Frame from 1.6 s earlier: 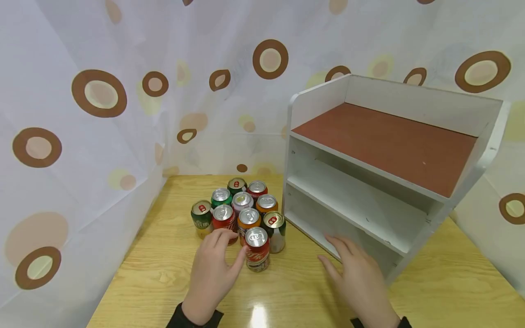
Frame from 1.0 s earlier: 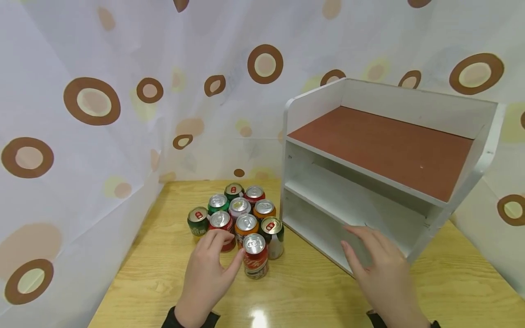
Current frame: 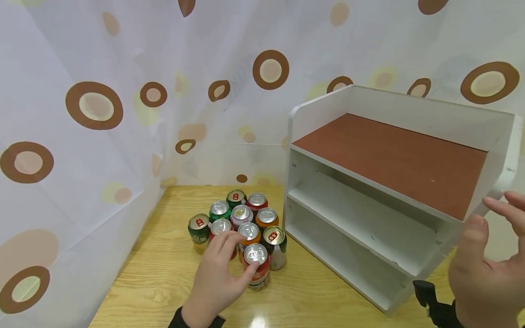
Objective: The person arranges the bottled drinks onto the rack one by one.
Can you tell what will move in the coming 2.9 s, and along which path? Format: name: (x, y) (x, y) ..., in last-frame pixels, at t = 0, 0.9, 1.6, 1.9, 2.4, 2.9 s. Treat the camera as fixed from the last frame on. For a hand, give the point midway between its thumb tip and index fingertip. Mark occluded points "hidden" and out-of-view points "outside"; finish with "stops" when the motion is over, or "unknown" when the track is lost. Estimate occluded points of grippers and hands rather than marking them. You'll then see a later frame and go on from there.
left hand: (259, 248) (274, 256) (275, 255) (274, 254) (273, 257) (273, 261)
right hand: (487, 207) (479, 187) (471, 181) (476, 178) (480, 182) (479, 183)

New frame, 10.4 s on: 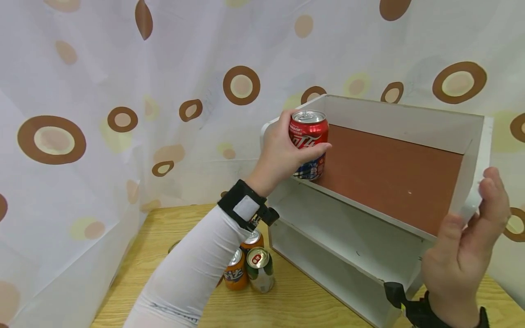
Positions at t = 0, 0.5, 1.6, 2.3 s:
left hand: (320, 130) (320, 130) (309, 147) (311, 148)

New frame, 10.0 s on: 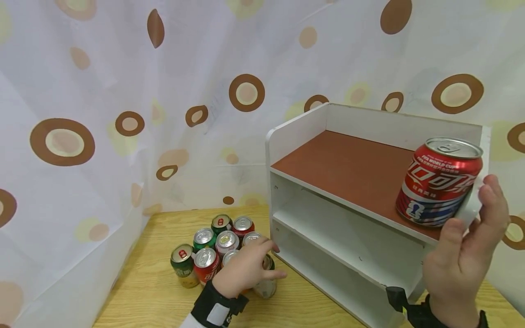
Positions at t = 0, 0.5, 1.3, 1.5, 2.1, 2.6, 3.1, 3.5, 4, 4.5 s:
left hand: (289, 261) (285, 266) (282, 268) (282, 269) (282, 271) (279, 269) (281, 271) (283, 276) stops

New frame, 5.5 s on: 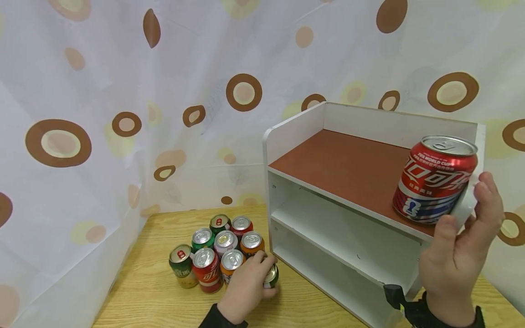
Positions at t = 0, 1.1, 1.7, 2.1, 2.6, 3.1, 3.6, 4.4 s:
green and white can with gold top: (269, 278) (261, 257) (261, 243) (261, 229) (266, 210) (270, 197) (272, 182) (279, 165)
left hand: (283, 273) (276, 243) (275, 231) (276, 219) (281, 200) (284, 187) (288, 172) (295, 154)

